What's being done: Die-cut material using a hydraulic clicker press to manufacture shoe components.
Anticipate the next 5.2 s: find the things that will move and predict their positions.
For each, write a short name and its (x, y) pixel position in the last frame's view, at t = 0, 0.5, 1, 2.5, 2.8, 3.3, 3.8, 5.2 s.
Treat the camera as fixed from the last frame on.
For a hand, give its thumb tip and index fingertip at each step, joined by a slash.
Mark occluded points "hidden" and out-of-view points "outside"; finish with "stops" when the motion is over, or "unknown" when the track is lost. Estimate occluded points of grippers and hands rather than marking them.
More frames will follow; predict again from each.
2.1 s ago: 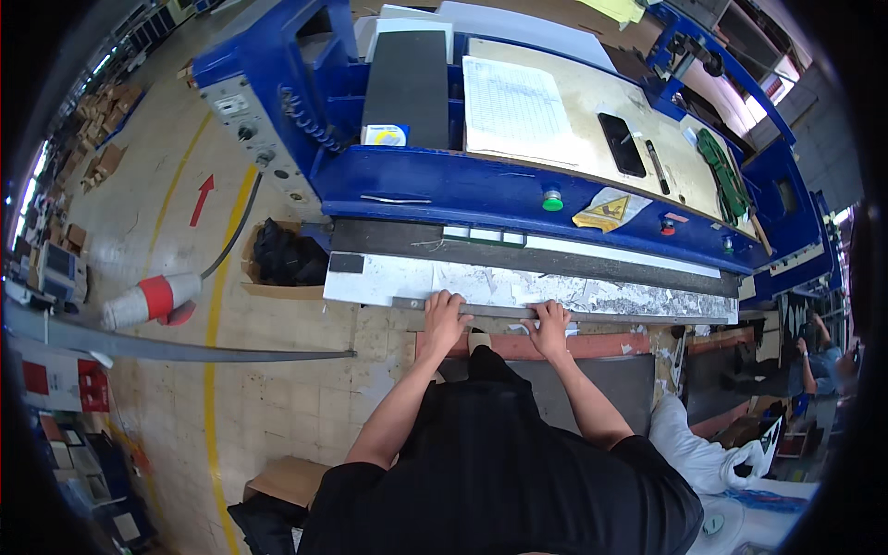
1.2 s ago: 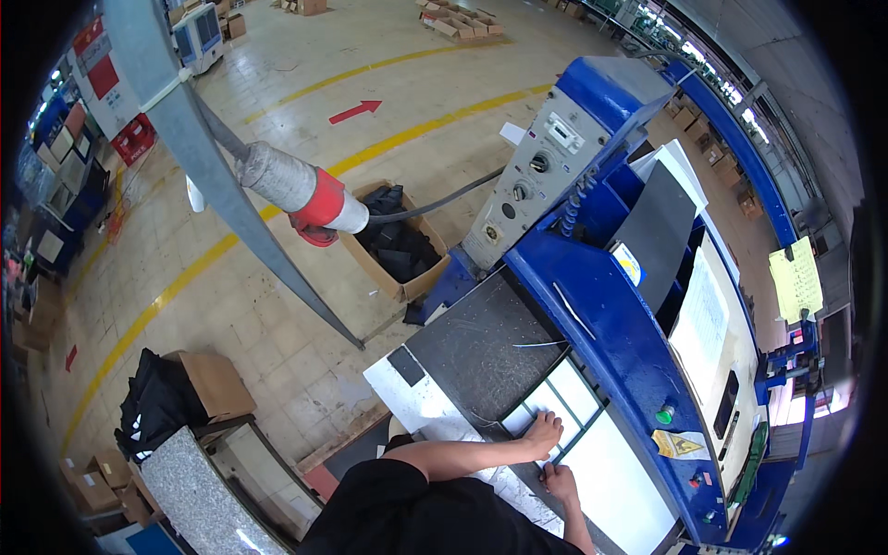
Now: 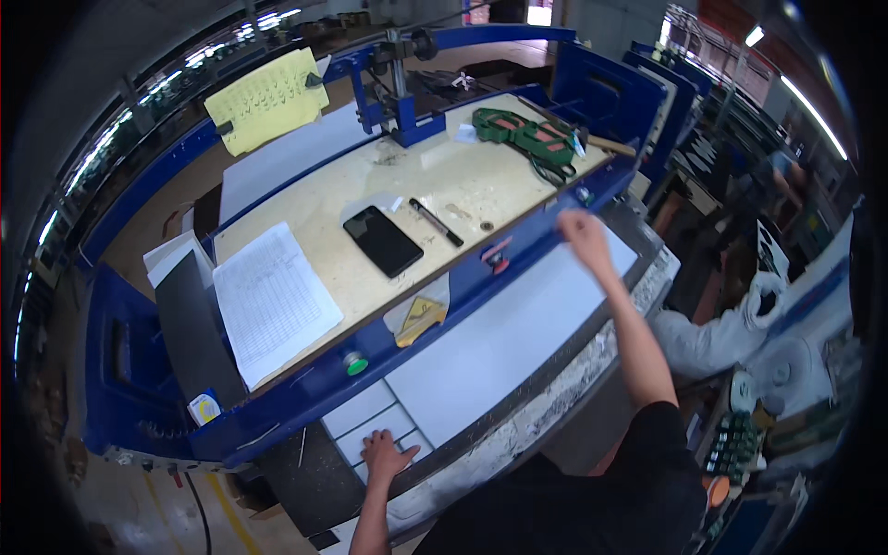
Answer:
wooden-handled hammer: (605, 143) (599, 134) (499, 426) (491, 459) (492, 456) (467, 459) (477, 459) (514, 433)
left hand: (418, 451)/(387, 439) (417, 452)/(387, 440) (416, 438)/(390, 433) (408, 449)/(390, 446) (409, 450)/(392, 446) (410, 446)/(393, 437) (412, 447)/(393, 440) (394, 444)/(380, 448)
right hand: (556, 227)/(557, 237) (607, 139)/(618, 134) (531, 420)/(530, 409) (490, 467)/(502, 461) (491, 464)/(505, 458) (472, 475)/(481, 464) (472, 467)/(487, 462) (508, 443)/(525, 447)

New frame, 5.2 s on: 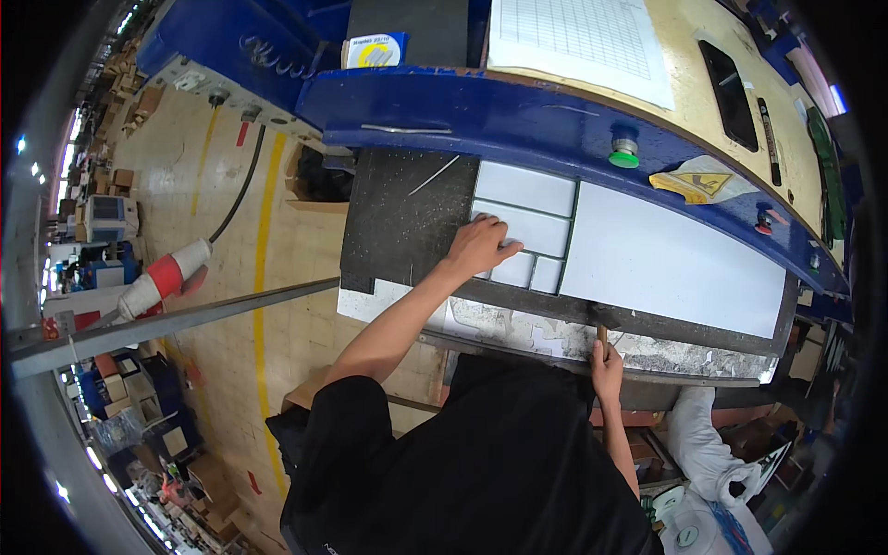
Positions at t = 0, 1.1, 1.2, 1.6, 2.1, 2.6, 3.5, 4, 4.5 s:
green metal grid cutting die: (522, 225) (519, 223) (519, 225) (527, 220) (519, 221) (513, 219) (506, 217) (508, 223) (505, 228)
wooden-handled hammer: (602, 337) (578, 335) (556, 322) (578, 328) (800, 237) (797, 158) (800, 151) (801, 171) (801, 171)
left hand: (522, 248)/(502, 237) (522, 252)/(500, 239) (521, 254)/(499, 242) (530, 249)/(500, 244) (519, 240)/(495, 246) (504, 233)/(487, 241) (495, 225)/(483, 234) stops
right hand: (595, 341)/(596, 357) (559, 333)/(558, 341) (553, 328)/(556, 337) (578, 335)/(569, 351) (796, 244)/(793, 260) (795, 155)/(803, 171) (807, 136)/(814, 142) unknown

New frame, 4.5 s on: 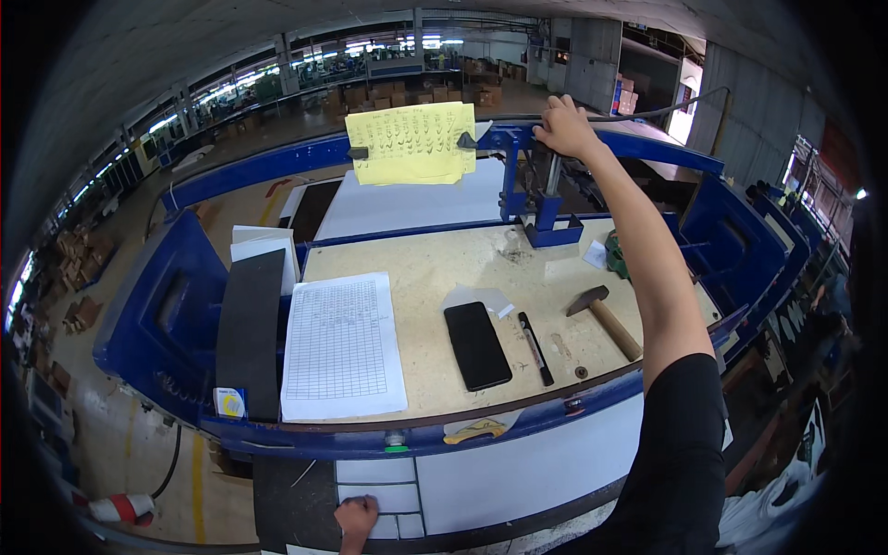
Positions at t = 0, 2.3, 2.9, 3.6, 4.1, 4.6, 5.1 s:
left hand: (369, 496)/(366, 506) (372, 493)/(371, 504) (403, 512)/(389, 508) (401, 523)/(392, 514) (397, 516)/(384, 507) (401, 524)/(388, 515) (386, 521)/(371, 514)

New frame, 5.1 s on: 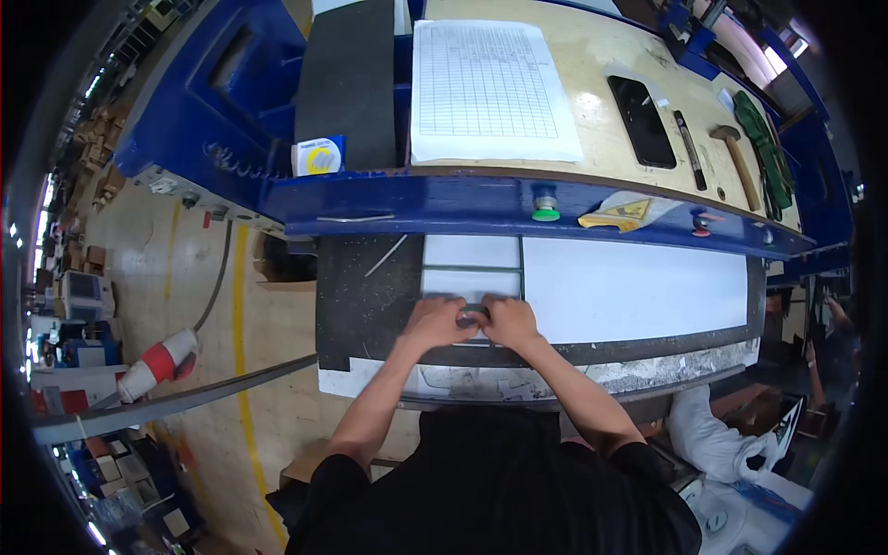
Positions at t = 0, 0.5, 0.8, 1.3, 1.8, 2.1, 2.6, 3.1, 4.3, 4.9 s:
green metal grid cutting die: (472, 282) (474, 288) (473, 286) (469, 317) (470, 330) (469, 339) (480, 336) (493, 339) (569, 289) (576, 303)
white rectangular cut piece: (472, 282) (474, 290) (473, 288) (470, 317) (471, 328) (469, 336) (480, 335) (489, 341) (401, 330) (400, 335)
left hand: (477, 325)/(459, 315) (479, 333)/(463, 321) (476, 334)/(460, 325) (476, 375)/(459, 366) (479, 383)/(469, 373) (396, 381)/(394, 375) (493, 304)/(465, 282) (488, 296)/(475, 286) (397, 332)/(378, 322) (499, 329)/(490, 329)
right hand: (475, 315)/(490, 314) (478, 321)/(492, 318) (479, 323)/(490, 320) (478, 365)/(486, 359) (484, 372)/(484, 363) (478, 369)/(487, 362) (472, 377)/(491, 367) (485, 375)/(501, 370) (560, 314)/(574, 315) (639, 316)/(640, 309)

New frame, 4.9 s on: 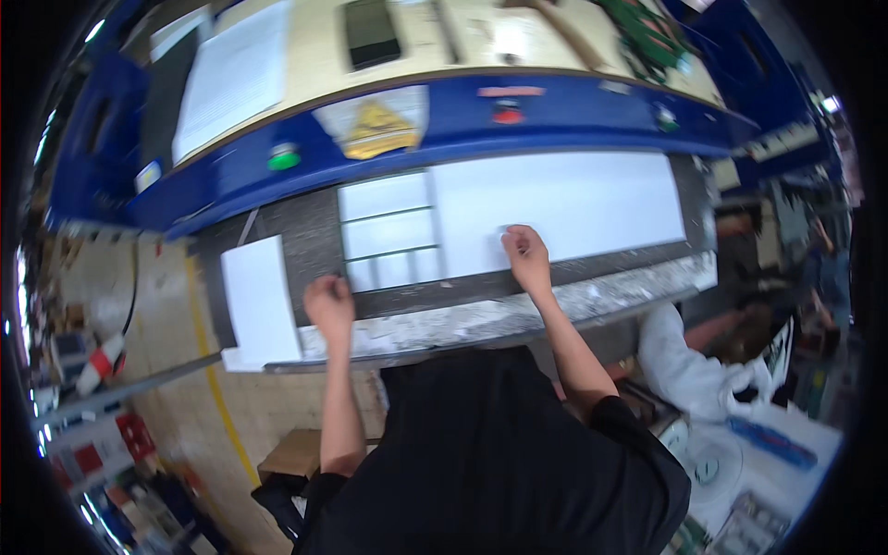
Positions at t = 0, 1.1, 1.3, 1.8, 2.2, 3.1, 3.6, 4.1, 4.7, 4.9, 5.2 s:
left hand: (339, 277)/(333, 279) (479, 281)/(481, 291) (479, 286)/(479, 295) (466, 296)/(470, 307) (369, 327)/(348, 307) (386, 310)/(368, 293) (384, 313)/(369, 297) (382, 313)/(367, 299) (381, 315)/(365, 301) (382, 319)/(367, 304) (383, 323)/(369, 307)
right hand: (506, 240)/(510, 232) (571, 261)/(567, 272) (569, 265)/(565, 278) (557, 269)/(557, 292) (488, 265)/(498, 254) (459, 246)/(463, 212) (458, 254)/(461, 214) stops

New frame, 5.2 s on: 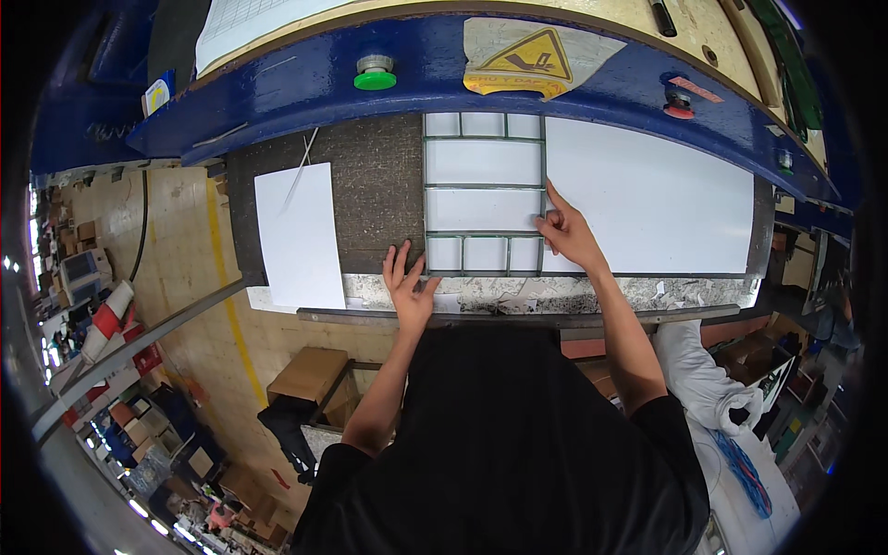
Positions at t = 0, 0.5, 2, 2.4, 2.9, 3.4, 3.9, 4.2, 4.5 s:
green metal grid cutting die: (484, 191) (484, 194) (493, 160) (493, 160) (493, 160) (493, 160) (480, 183) (477, 192) (476, 189)
dark sliding press table with taped edge: (502, 211) (502, 211) (509, 188) (522, 151) (534, 151) (522, 159) (505, 210) stops
left hand: (440, 278)/(428, 258) (439, 273)/(425, 254) (437, 260)/(429, 257) (438, 188)/(428, 196) (439, 174)/(428, 176) (436, 177)/(427, 177) (486, 212)/(468, 201) (509, 252)/(483, 219) (509, 254)/(484, 222)

